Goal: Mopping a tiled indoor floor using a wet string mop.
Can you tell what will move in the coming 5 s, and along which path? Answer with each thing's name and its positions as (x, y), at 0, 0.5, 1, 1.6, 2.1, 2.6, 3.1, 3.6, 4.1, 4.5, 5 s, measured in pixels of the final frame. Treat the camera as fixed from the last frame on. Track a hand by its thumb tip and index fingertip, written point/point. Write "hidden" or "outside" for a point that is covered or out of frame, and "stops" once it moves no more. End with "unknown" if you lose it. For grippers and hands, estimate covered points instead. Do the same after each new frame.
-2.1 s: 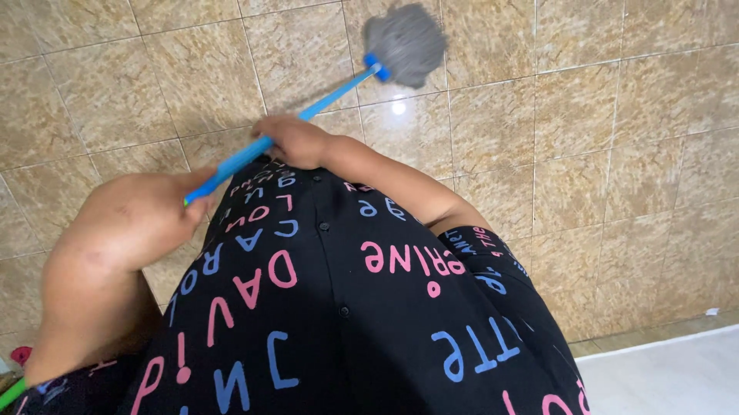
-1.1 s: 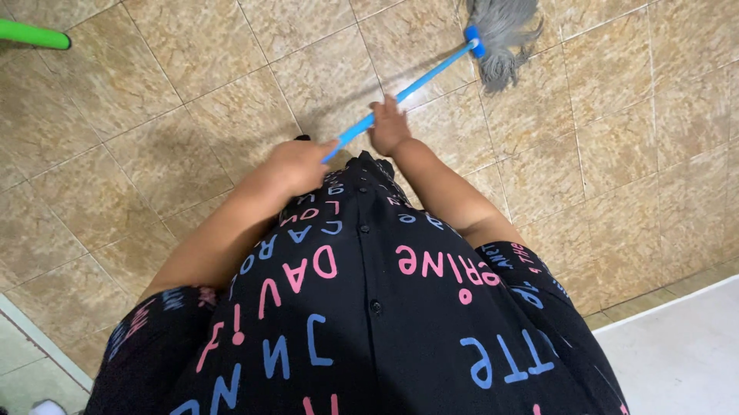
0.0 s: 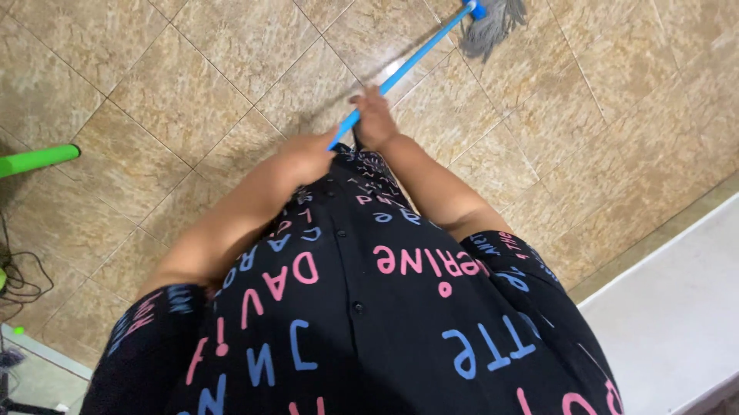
blue-handled gray string mop: (416, 55) (367, 74) (455, 32) (337, 100) (464, 15) (439, 99) (464, 103) (480, 92) (448, 104) (488, 45) (374, 211)
left hand: (333, 157)/(335, 127) (267, 166)/(275, 140) (363, 114)/(377, 90) (239, 211)/(244, 183) (416, 140)/(414, 110) (387, 258)/(384, 222) (438, 318)/(437, 262) (355, 324)/(367, 277) (392, 217)/(382, 187) (419, 156)/(423, 130) (361, 385)/(342, 351)
right hand: (357, 114)/(351, 100) (299, 130)/(287, 119) (394, 81)/(390, 70) (282, 159)/(283, 159) (424, 82)/(419, 69) (390, 168)/(378, 170) (410, 157)/(405, 157) (402, 138)/(404, 136) (387, 165)/(387, 163) (433, 107)/(431, 107) (355, 295)/(352, 290)

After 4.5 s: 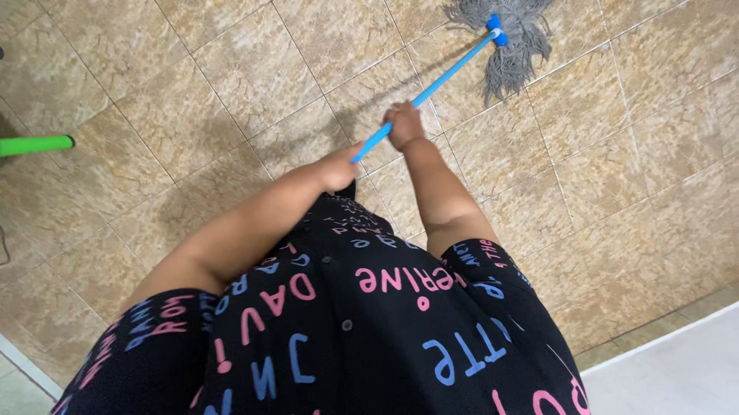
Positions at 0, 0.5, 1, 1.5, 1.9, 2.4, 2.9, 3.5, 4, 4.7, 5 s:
blue-handled gray string mop: (442, 80) (294, 201) (370, 139) (273, 222) (296, 193) (303, 188) (329, 128) (363, 63) (343, 50) (332, 45) (289, 83)
left hand: (358, 163)/(368, 140) (222, 365)/(216, 329) (306, 256)/(307, 223) (199, 380)/(199, 347) (238, 305)/(241, 287) (227, 333)/(237, 297) (260, 237)/(267, 216) (265, 171)/(281, 136) (264, 139)/(286, 114) (225, 160)/(244, 127) (238, 216)/(239, 184)
right hand: (385, 122)/(383, 122) (258, 280)/(257, 275) (328, 193)/(328, 192) (246, 279)/(240, 276) (275, 230)/(262, 224) (272, 247)/(269, 244) (293, 167)/(282, 161) (317, 116)/(309, 108) (309, 101)/(302, 90) (280, 109)/(279, 104) (267, 154)/(262, 152)

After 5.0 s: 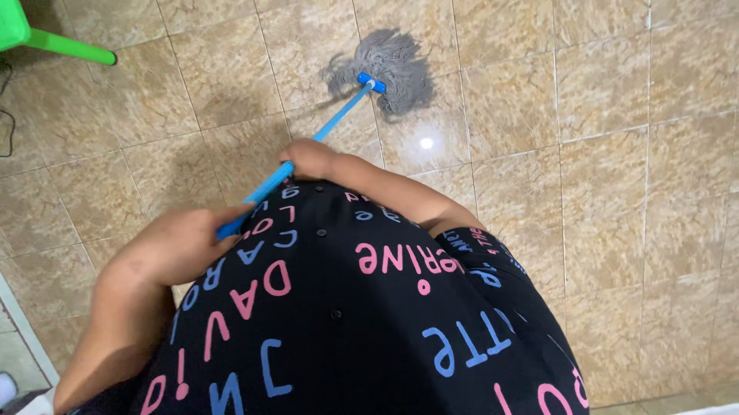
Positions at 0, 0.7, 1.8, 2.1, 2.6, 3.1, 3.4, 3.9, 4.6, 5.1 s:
blue-handled gray string mop: (335, 120) (463, 47) (467, 42) (462, 61) (468, 80) outside (486, 89) (484, 44) (484, 116) (465, 97)
left hand: (240, 244)/(252, 211) (425, 128)/(426, 111) (438, 151)/(449, 135) (423, 172)/(464, 154) (443, 169)/(474, 165) (437, 95)/(483, 56) (451, 165)/(495, 160) (464, 112)/(496, 112) (444, 184)/(498, 160) (443, 169)/(471, 137)
right hand: (292, 174)/(288, 171) (419, 130)/(435, 131) (439, 172)/(457, 151) (447, 209)/(468, 181) (474, 216)/(479, 199) (470, 119)/(482, 93) (504, 231)/(511, 205) (504, 170)/(506, 150) (525, 241)/(518, 210) (484, 197)/(485, 191)

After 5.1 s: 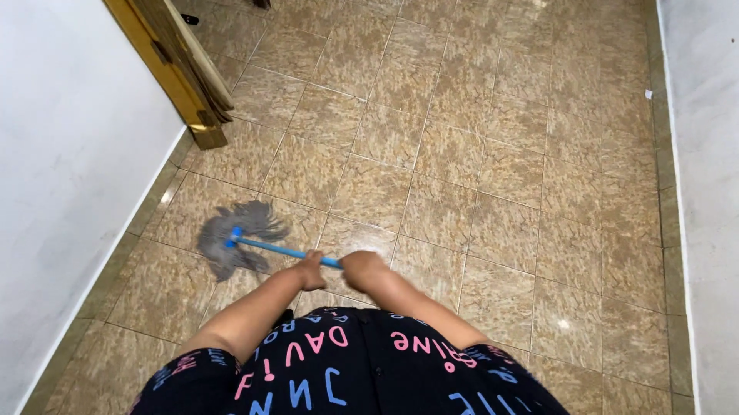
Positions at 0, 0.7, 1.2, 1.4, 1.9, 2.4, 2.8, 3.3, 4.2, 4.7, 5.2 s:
blue-handled gray string mop: (277, 249) (335, 265) (217, 239) (229, 246) (335, 283) (294, 202) (311, 198) (363, 238) (347, 198) (353, 191) (357, 165)
left hand: (326, 287)/(322, 253) (411, 315)/(418, 295) (292, 275)/(292, 267) (313, 282)/(313, 276) (399, 368)/(397, 359) (333, 274)/(333, 247) (370, 288)/(375, 242) (406, 315)/(434, 295) (352, 289)/(379, 280) (358, 278)/(385, 261) (359, 263)/(384, 246)
right hand: (345, 276)/(345, 272) (450, 312)/(452, 297) (300, 290)/(297, 273) (319, 294)/(315, 278) (390, 391)/(397, 369) (334, 281)/(330, 262) (389, 262)/(380, 244) (436, 331)/(432, 307) (371, 300)/(371, 273) (362, 277)/(370, 251) (370, 257)/(373, 241)

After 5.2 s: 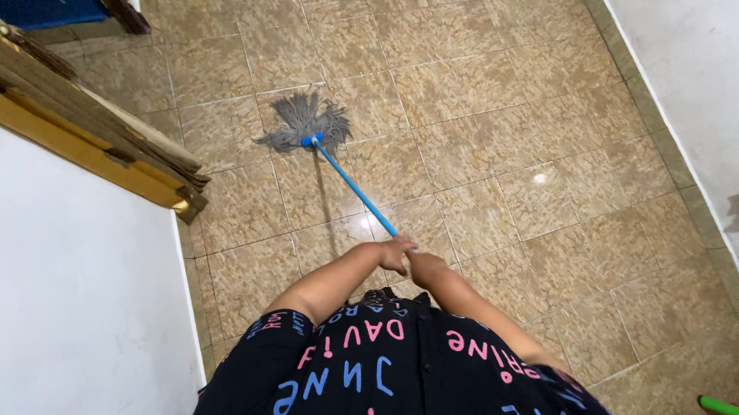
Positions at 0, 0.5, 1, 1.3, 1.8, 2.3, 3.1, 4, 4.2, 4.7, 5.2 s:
blue-handled gray string mop: (352, 184) (371, 236) (333, 188) (361, 218) (348, 205) (349, 219) (282, 228) (409, 273) (394, 228) (408, 246) (432, 265)
left hand: (405, 277)/(419, 246) (427, 310)/(422, 300) (372, 258)/(379, 245) (427, 290)/(432, 271) (411, 256)/(409, 246) (423, 286)/(432, 254) (349, 270)/(348, 261) (481, 334)/(490, 332) (441, 279)/(452, 277) (468, 327)/(488, 309) (492, 336)/(488, 342)
right hand: (415, 271)/(409, 253) (439, 330)/(433, 308) (393, 270)/(381, 241) (461, 301)/(436, 268) (427, 266)/(413, 249) (459, 280)/(429, 261) (370, 286)/(346, 270) (526, 378)/(514, 350) (470, 324)/(464, 304) (499, 348)/(488, 325) (513, 390)/(508, 362)

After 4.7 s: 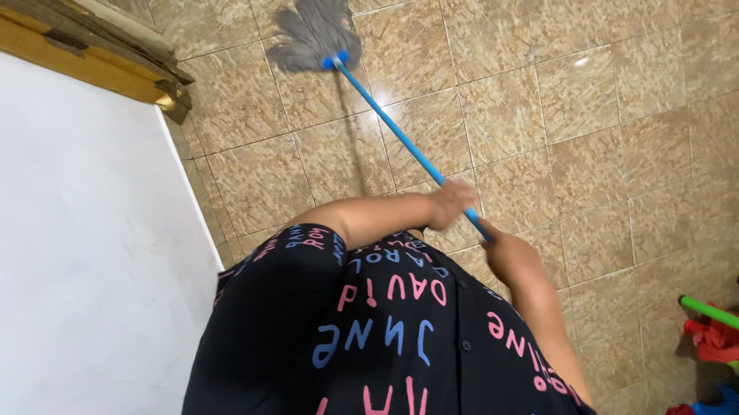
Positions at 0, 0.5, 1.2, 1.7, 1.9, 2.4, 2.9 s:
blue-handled gray string mop: (395, 129) (422, 152) (406, 62) (434, 136) (423, 71) (385, 9) (399, 114)
left hand: (454, 217)/(478, 198) (479, 228)/(474, 233) (427, 169)/(462, 149) (464, 232)/(495, 226) (448, 187)/(478, 154) (409, 152)/(425, 101) (432, 194)/(459, 167)
right hand: (486, 244)/(478, 219) (495, 286)/(494, 258) (467, 172)/(462, 148) (504, 258)/(506, 239) (470, 189)/(472, 164) (426, 126)/(427, 107) (482, 230)/(488, 198)

